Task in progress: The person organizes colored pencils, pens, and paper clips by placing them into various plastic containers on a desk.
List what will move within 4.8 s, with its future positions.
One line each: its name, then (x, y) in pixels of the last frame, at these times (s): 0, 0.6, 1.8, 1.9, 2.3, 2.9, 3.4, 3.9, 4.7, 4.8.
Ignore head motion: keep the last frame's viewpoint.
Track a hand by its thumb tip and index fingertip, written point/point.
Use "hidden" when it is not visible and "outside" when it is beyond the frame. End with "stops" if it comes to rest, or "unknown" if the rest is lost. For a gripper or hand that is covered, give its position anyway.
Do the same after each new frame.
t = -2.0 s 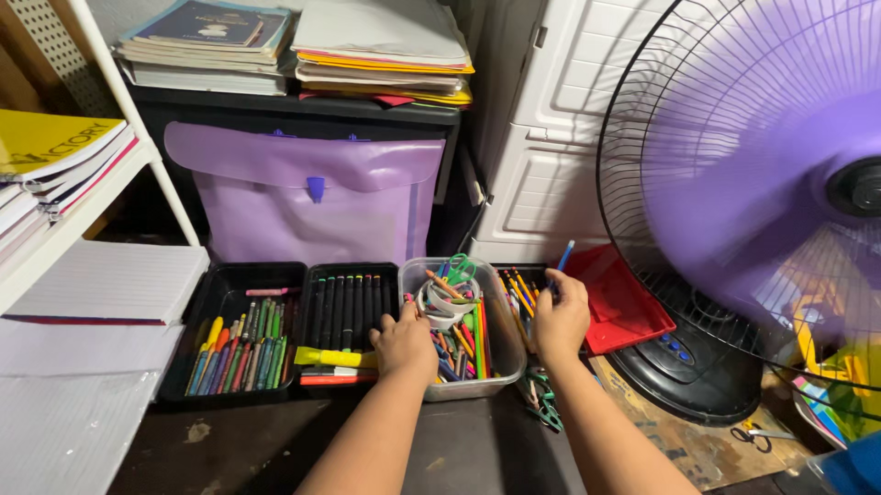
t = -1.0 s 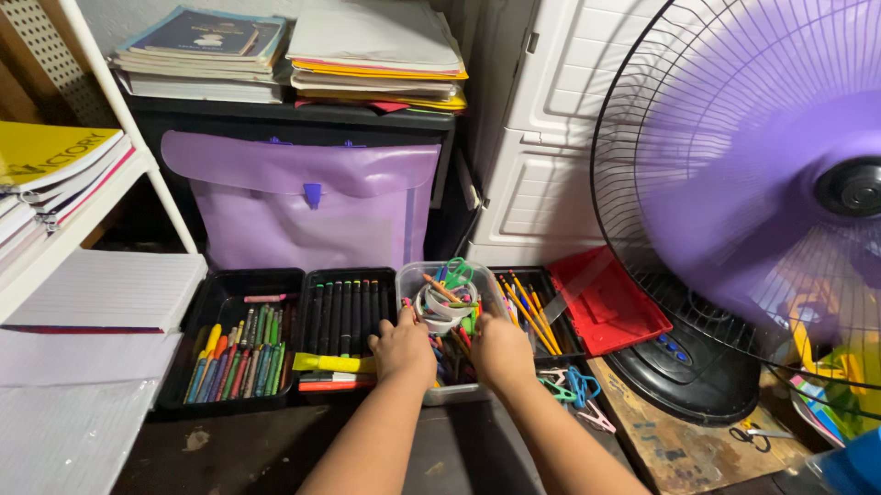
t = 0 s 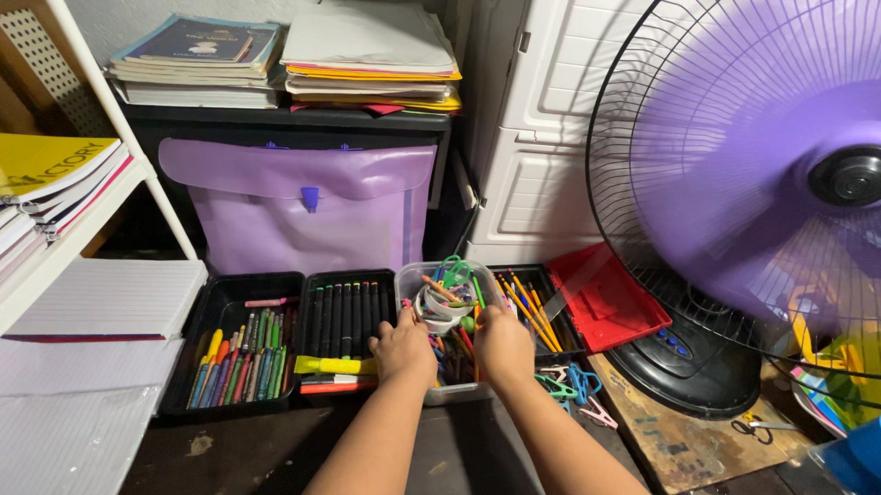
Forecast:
green pencil: (482, 302) (514, 284) (513, 307) stops
orange-yellow pencil: (478, 329) (478, 329) (478, 329) (478, 329) (482, 319) (523, 262) (510, 289) (525, 286) hidden hidden
red pencil: (484, 337) (484, 337) (484, 337) (484, 337) (484, 337) (484, 337) (484, 337) (484, 337) (479, 309) (480, 309)
right hand: (485, 326)/(482, 320) (520, 317)/(513, 299) (476, 352)/(477, 349) (475, 354)/(475, 350) (469, 354)/(471, 347) (509, 297)/(515, 278) (514, 310)/(518, 291) (526, 320)/(523, 307) (475, 333)/(476, 331) (476, 338)/(476, 337)

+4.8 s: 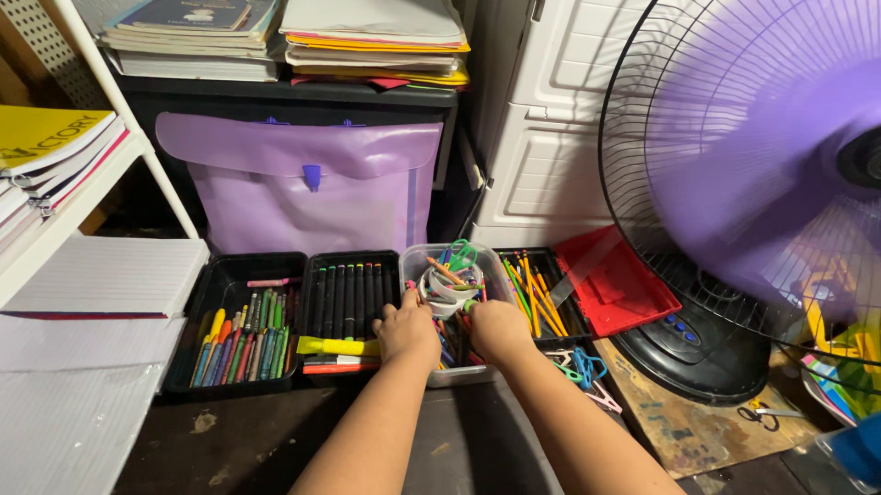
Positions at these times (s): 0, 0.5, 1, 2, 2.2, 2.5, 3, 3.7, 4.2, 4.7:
red pencil: (485, 294) (486, 282) (536, 261) (527, 284) (525, 285) (522, 286) stops
yellow pencil: hidden hidden hidden hidden (525, 276) (528, 270) (532, 270) (544, 288) stops
right hand: (479, 323)/(480, 323) (472, 315)/(479, 315) (535, 286)/(543, 277) (525, 298)/(526, 292) (524, 303)/(530, 287) (539, 293)/(545, 283) (535, 297)/(539, 290) (483, 300)/(480, 293) (481, 339)/(468, 326) (480, 349)/(481, 340)

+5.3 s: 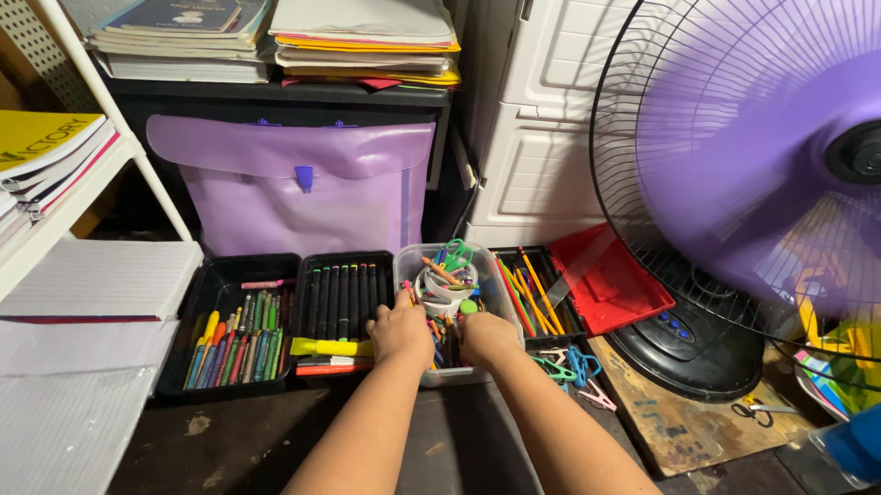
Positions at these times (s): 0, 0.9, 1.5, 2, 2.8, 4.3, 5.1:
dark pink pencil: (461, 334) (527, 283) hidden hidden hidden hidden hidden
gray pencil: hidden (484, 328) (484, 328) (484, 328) (484, 328) (532, 269) hidden
right hand: (471, 353)/(473, 343) (524, 293)/(535, 282) (466, 317)/(468, 312) (453, 334)/(470, 337) (529, 305)/(527, 297) (543, 286)/(541, 282) (475, 299)/(473, 291)

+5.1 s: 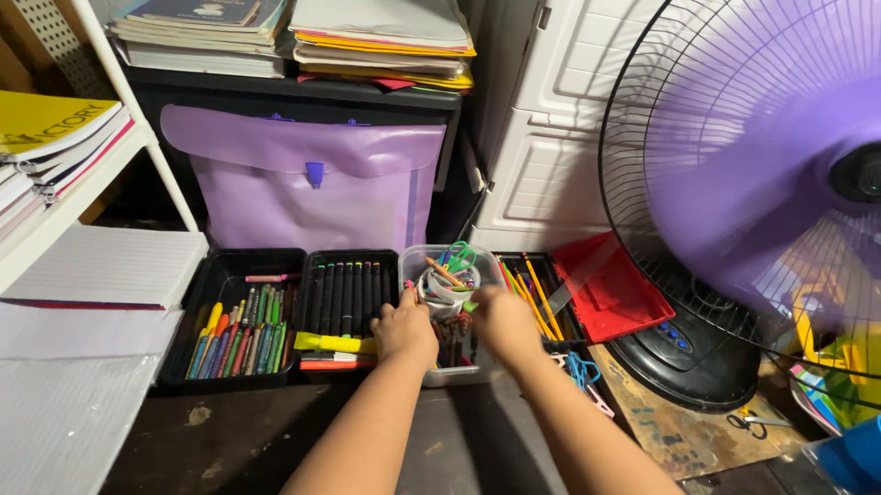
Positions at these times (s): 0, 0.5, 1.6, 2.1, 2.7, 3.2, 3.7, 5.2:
orange pencil: hidden hidden (475, 284) (535, 293) hidden hidden hidden hidden
left hand: (420, 332)/(424, 319) (427, 326)/(424, 315) (420, 326)/(418, 280) (416, 323)/(422, 293) (428, 319)/(436, 316) (427, 325)/(426, 322) (448, 319)/(449, 309) (446, 346)/(449, 335)
right hand: (479, 304)/(478, 297) (465, 339)/(466, 331) (484, 318)/(487, 321) (543, 317)/(547, 315) (501, 321)/(500, 311) (485, 324)/(489, 306) (458, 337)/(465, 310) (459, 349)/(461, 345)

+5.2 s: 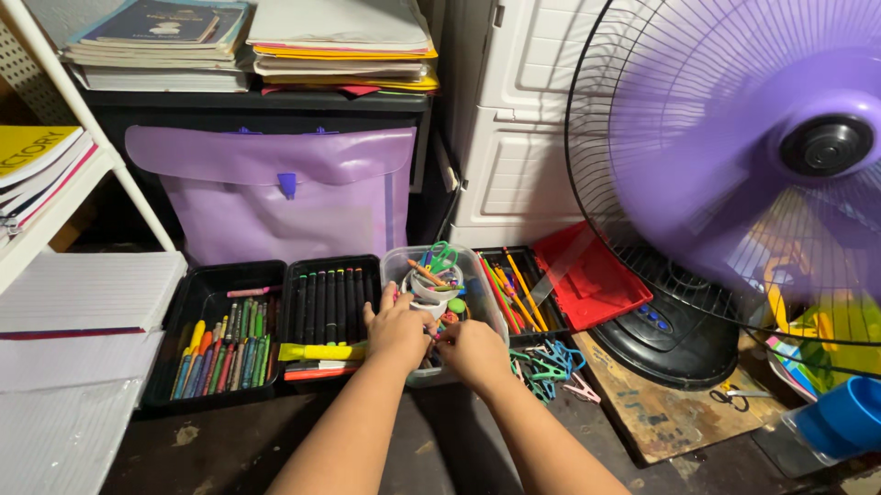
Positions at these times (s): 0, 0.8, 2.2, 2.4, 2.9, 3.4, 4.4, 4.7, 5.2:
blue crayon: hidden hidden (406, 285) (276, 282) (231, 302) hidden hidden hidden hidden
left hand: (431, 345)/(432, 334) (421, 342)/(421, 287) (410, 288)/(405, 285) (275, 267)/(262, 266) (241, 305)/(231, 305) (244, 325)/(232, 320) (408, 332)/(418, 324) (438, 344)/(440, 345) (332, 266)/(333, 250)
right hand: (443, 347)/(445, 342) (542, 292)/(546, 293) (475, 321)/(490, 277) (474, 322)/(493, 278) (471, 321)/(493, 275) (468, 321)/(492, 274) (474, 313)/(495, 278) stops

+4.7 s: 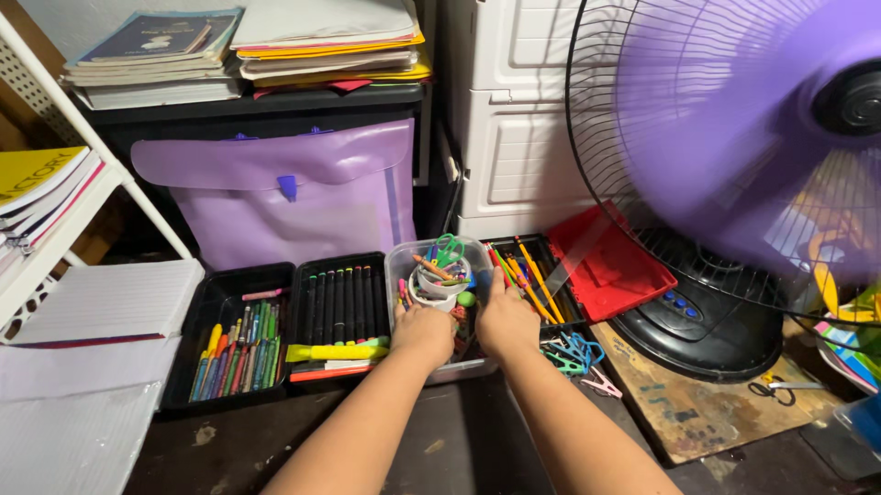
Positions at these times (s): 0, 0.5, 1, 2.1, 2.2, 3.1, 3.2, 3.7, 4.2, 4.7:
brown crayon: hidden (331, 263) (230, 304) (233, 324) (233, 324) (233, 324) (233, 324) hidden hidden hidden
small peach crayon: hidden hidden hidden hidden hidden (409, 294) (343, 270) (232, 303) (226, 305) (220, 306)
left hand: (446, 338)/(449, 338) (333, 265)/(334, 249) (235, 318)/(229, 290) (412, 321)/(423, 306) (426, 343)/(439, 329) (418, 297)/(418, 294) (349, 274)/(347, 272) (230, 305)/(230, 305) (296, 264)/(300, 248) (411, 335)/(409, 313)

